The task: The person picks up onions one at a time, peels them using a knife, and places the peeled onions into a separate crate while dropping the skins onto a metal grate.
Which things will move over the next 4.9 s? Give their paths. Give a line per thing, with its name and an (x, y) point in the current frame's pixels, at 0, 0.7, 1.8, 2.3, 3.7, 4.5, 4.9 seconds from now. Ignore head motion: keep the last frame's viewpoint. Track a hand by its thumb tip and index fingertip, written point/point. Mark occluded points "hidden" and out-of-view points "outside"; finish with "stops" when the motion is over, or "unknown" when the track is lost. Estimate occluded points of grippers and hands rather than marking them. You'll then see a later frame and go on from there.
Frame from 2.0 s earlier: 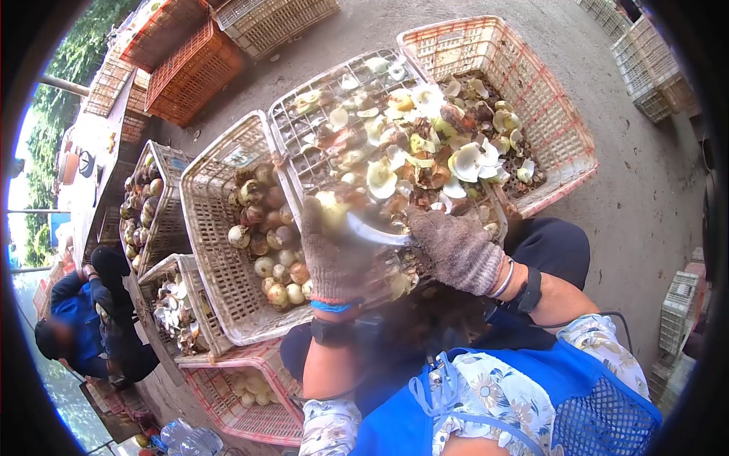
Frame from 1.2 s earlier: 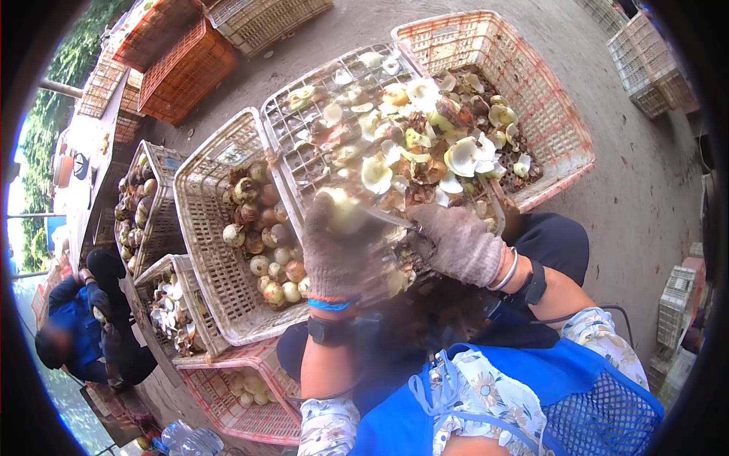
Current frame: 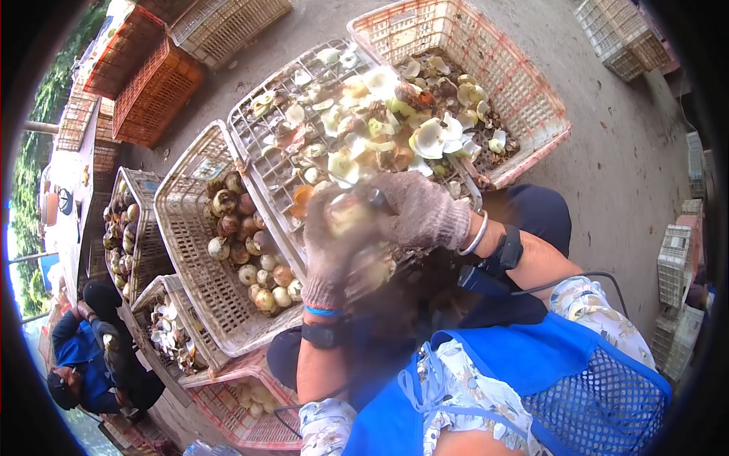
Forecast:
curved knife: (374, 196) (375, 196) (381, 186) (382, 187) (380, 185) (371, 171) (337, 190)
left hand: (372, 227)/(348, 191) (374, 233)/(340, 184) (374, 211)/(350, 178) (360, 215)/(353, 177) (325, 211)/(334, 186) (353, 207)/(350, 181) (362, 199)/(347, 183)
right hand: (374, 214)/(370, 196) (367, 230)/(360, 193) (372, 205)/(371, 191) (372, 211)/(372, 192) (383, 203)/(365, 184) (364, 210)/(353, 198) (370, 206)/(369, 191)

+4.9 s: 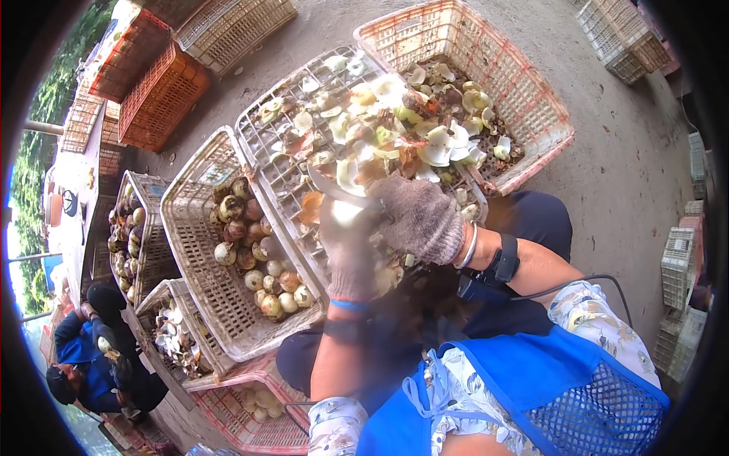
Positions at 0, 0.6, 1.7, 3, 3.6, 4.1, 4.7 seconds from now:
curved knife: (347, 197) (384, 195) (383, 162) (406, 159) (393, 194) (373, 194) (350, 213)
pale white onion: (350, 212) (367, 214) (376, 223) (207, 393) hidden hidden hidden
golden-skinned onion: (270, 306) (270, 306) (270, 306) (270, 306) (254, 285) (234, 258) (324, 215)
left hand: (371, 206)/(357, 190) (401, 219)/(360, 178) (399, 249)/(346, 167) (210, 386)/(186, 395) (270, 304)/(262, 296) (244, 264)/(234, 243) (368, 232)/(325, 192)
right hand: (380, 213)/(379, 198) (379, 228)/(365, 191) (384, 187)/(387, 170) (402, 179)/(407, 172) (386, 209)/(385, 197) (372, 208)/(361, 188) (384, 216)/(376, 200)

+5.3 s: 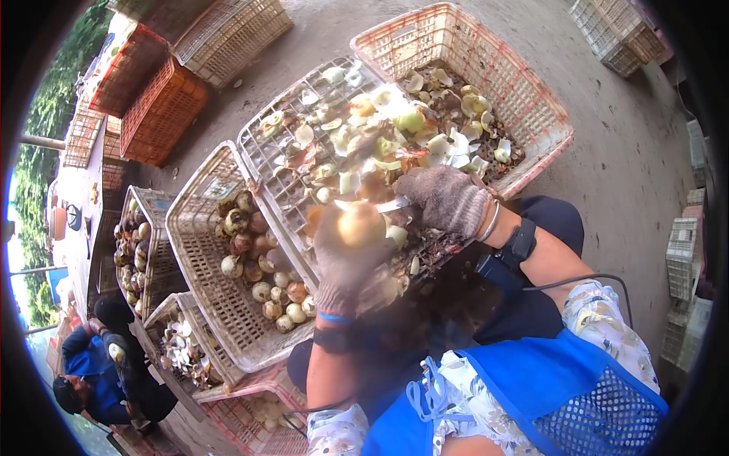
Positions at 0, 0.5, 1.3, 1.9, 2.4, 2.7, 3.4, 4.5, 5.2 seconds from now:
curved knife: (387, 206) (401, 189) (409, 150) (426, 116) (414, 207) (427, 147) (392, 213) (384, 233) (383, 236)
golden-skinned onion: (360, 225) (367, 230) (389, 237) (375, 231) (359, 225) (346, 219) (369, 235) (337, 217) (351, 217)
left hand: (392, 244)/(359, 205) (402, 244)/(363, 202) (410, 252)/(389, 196) (414, 238)/(387, 202) (389, 236)/(356, 198) (380, 230)/(356, 200) (402, 242)/(385, 219) (359, 226)/(338, 192) (350, 223)/(363, 201)
right hand: (403, 211)/(405, 199) (382, 225)/(376, 201) (408, 218)/(409, 204) (413, 171)/(414, 152) (391, 232)/(388, 209) (414, 171)/(417, 147) (408, 208)/(401, 195) (393, 266)/(381, 244) (378, 254)/(376, 241)

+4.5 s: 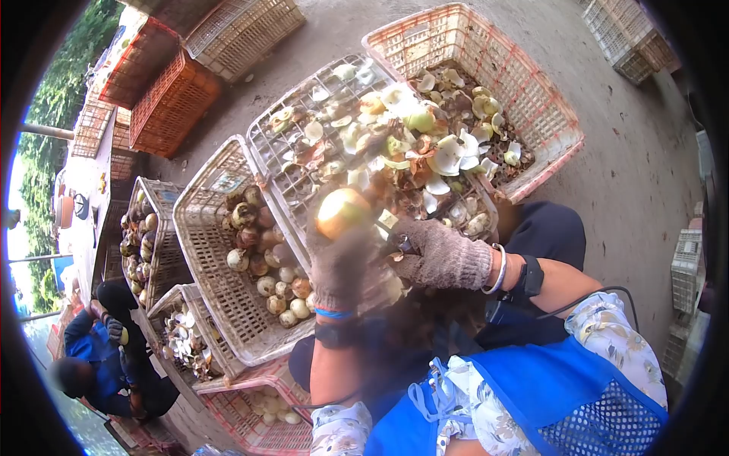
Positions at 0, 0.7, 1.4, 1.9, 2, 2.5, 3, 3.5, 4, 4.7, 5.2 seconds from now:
curved knife: (390, 233) (389, 235) (377, 238) (354, 237) (355, 237) (358, 229) (394, 191) (395, 199) (410, 141) (402, 187) (401, 126)
golden-skinned onion: (343, 214) (358, 215) (303, 216) (306, 218) (305, 218) (313, 215) (345, 207) (366, 217) (349, 209) (377, 219) (343, 218)
left hand: (364, 225)/(345, 190) (355, 221)/(370, 200) (291, 211)/(323, 195) (322, 208)/(322, 208) (323, 207)/(323, 209) (299, 209)/(322, 204) (350, 212)/(350, 199) (395, 233)/(366, 192) (373, 224)/(356, 200) (407, 232)/(379, 195) (337, 225)/(347, 192)
right hand: (397, 266)/(386, 244) (383, 254)/(382, 240) (391, 257)/(392, 239) (394, 245)/(392, 234) (391, 250)/(387, 227) (397, 239)/(394, 229) (374, 223)/(377, 197) (394, 224)/(385, 202) (400, 173)/(396, 154) (392, 210)/(391, 194) (401, 151)/(407, 130)

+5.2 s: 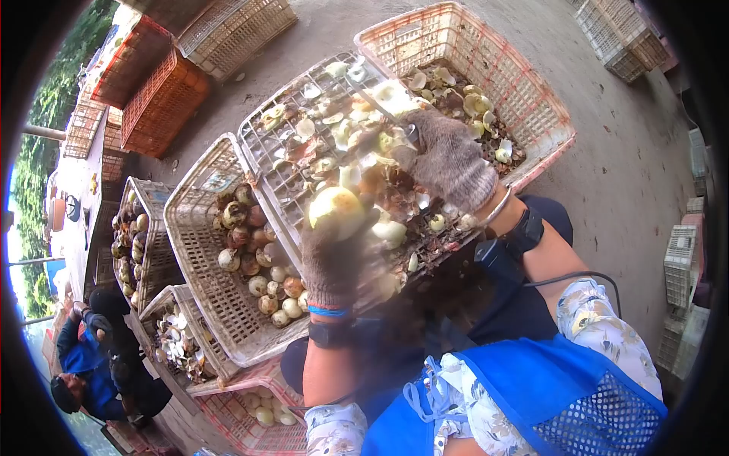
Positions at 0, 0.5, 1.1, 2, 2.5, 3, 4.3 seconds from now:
curved knife: (394, 120) (394, 186) (382, 191) (390, 188) (376, 201) (388, 181) (350, 172)
golden-skinned onion: (336, 212) (368, 213) (352, 210) (361, 223) (347, 212) (359, 208) (366, 237)
left hand: (331, 219)/(339, 187) (393, 229)/(364, 187) (357, 205)/(350, 188) (389, 223)/(366, 195) (357, 228)/(356, 203) (370, 211)/(363, 188) (388, 247)/(343, 180)
right hand: (394, 145)/(400, 124) (392, 211)/(381, 197) (378, 204)/(372, 189) (390, 218)/(369, 194) (365, 233)/(360, 199) (384, 200)/(375, 185) (384, 228)/(365, 213)

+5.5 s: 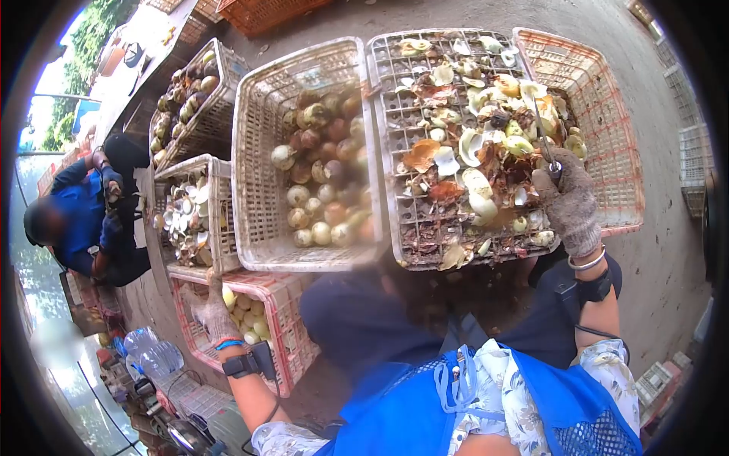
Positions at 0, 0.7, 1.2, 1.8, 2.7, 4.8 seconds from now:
curved knife: (544, 142) (525, 169) (517, 125) (520, 161) (483, 189) (539, 141)
reddish-brown onion: (335, 171) (395, 159) (462, 149) (483, 159) (462, 129) (528, 186)
left hand: (211, 276)/(189, 280) (346, 167)/(332, 160) (438, 208)/(460, 115) (423, 139)/(465, 133) (456, 129)/(436, 111) (529, 190)/(519, 156)
right hand: (540, 174)/(545, 153) (515, 189)/(515, 162) (520, 153)/(488, 157) (527, 198)/(530, 177) (495, 220)/(502, 208) (516, 188)/(509, 172)

